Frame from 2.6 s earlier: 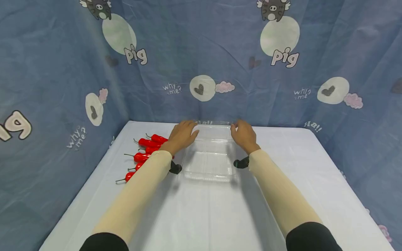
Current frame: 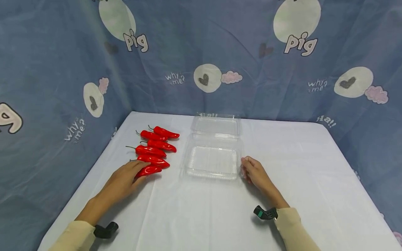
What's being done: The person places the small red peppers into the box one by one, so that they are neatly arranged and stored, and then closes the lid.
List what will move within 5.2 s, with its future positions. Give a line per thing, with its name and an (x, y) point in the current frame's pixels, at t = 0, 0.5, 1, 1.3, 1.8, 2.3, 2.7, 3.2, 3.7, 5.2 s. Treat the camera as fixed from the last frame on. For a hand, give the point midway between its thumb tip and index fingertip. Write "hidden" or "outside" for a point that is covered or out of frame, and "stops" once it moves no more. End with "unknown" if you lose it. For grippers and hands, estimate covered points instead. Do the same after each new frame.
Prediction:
red pepper: (145, 172) (154, 161) (167, 155) (181, 152) (207, 147) (218, 145) (223, 144) (224, 149) (224, 154) (218, 159)
left hand: (143, 172) (152, 162) (166, 155) (180, 153) (204, 149) (215, 147) (219, 146) (219, 151) (218, 156) (206, 150)

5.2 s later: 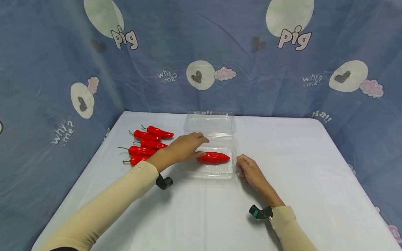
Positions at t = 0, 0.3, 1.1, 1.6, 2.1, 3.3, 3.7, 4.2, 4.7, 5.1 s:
left hand: (200, 149) (188, 146) (155, 153) (144, 162) (144, 165) (144, 167) (144, 166) (142, 165) (143, 165) (145, 163)

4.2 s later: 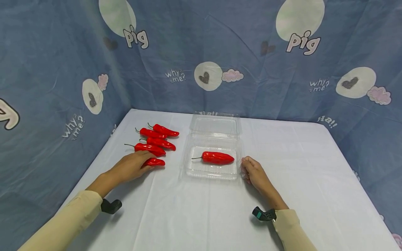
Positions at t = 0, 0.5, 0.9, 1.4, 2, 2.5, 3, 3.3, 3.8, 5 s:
red pepper: (150, 162) (151, 161) (153, 159) (156, 156) (161, 154) (170, 153) (182, 152) (190, 152) (204, 154) (221, 162)
left hand: (148, 163) (149, 162) (151, 160) (155, 158) (160, 155) (169, 155) (181, 154) (189, 155) (202, 157) (217, 165)

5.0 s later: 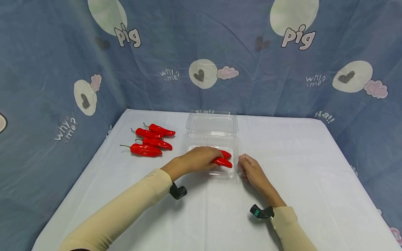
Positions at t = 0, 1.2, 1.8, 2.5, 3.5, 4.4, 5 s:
left hand: (214, 164) (213, 163) (212, 162) (206, 158) (177, 146) (145, 148) (144, 152)

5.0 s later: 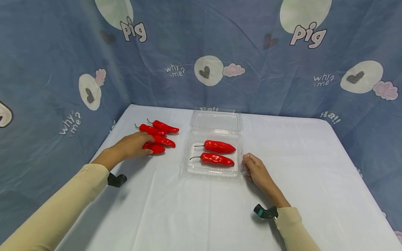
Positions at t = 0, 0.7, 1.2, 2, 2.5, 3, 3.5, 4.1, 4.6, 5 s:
red pepper: (151, 148) (152, 149) (151, 150) (153, 147) (155, 145) (162, 144) (171, 145) (186, 146) (202, 149) (216, 155)
left hand: (148, 148) (150, 151) (150, 151) (151, 148) (154, 145) (161, 145) (170, 146) (185, 149) (201, 152) (212, 158)

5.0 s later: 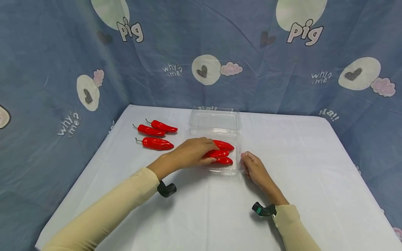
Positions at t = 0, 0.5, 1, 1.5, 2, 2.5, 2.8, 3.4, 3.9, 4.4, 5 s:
red pepper: (213, 154) (218, 159) (220, 162) (219, 163) (219, 163) (218, 164) (218, 165) stops
left hand: (210, 157) (214, 162) (216, 165) (215, 166) (215, 166) (216, 165) (214, 165) (202, 158) (191, 151) (177, 146) (167, 144)

